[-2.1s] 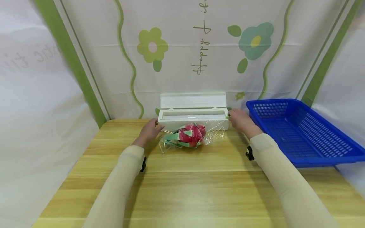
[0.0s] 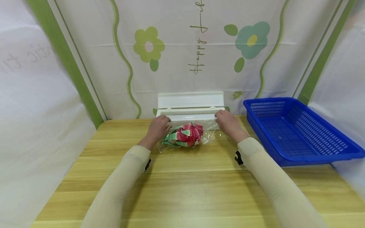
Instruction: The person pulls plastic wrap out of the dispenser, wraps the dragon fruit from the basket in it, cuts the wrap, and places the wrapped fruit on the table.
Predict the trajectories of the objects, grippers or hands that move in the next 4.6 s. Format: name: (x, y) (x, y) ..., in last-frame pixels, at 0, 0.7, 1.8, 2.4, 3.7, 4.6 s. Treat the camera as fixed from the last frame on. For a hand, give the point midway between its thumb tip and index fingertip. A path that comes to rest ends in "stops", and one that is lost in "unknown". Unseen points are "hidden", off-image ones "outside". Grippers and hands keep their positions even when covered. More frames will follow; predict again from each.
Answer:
left hand: (170, 125) (169, 125) (167, 129) (167, 132) (167, 131) (175, 138)
right hand: (216, 119) (218, 119) (221, 125) (219, 132) (214, 132) (201, 133)

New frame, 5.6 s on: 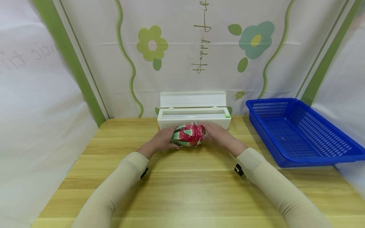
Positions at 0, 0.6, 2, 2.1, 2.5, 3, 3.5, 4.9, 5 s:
right hand: (201, 132) (202, 132) (207, 138) (208, 139) (208, 138) (211, 138) (210, 140) (205, 129) (205, 131)

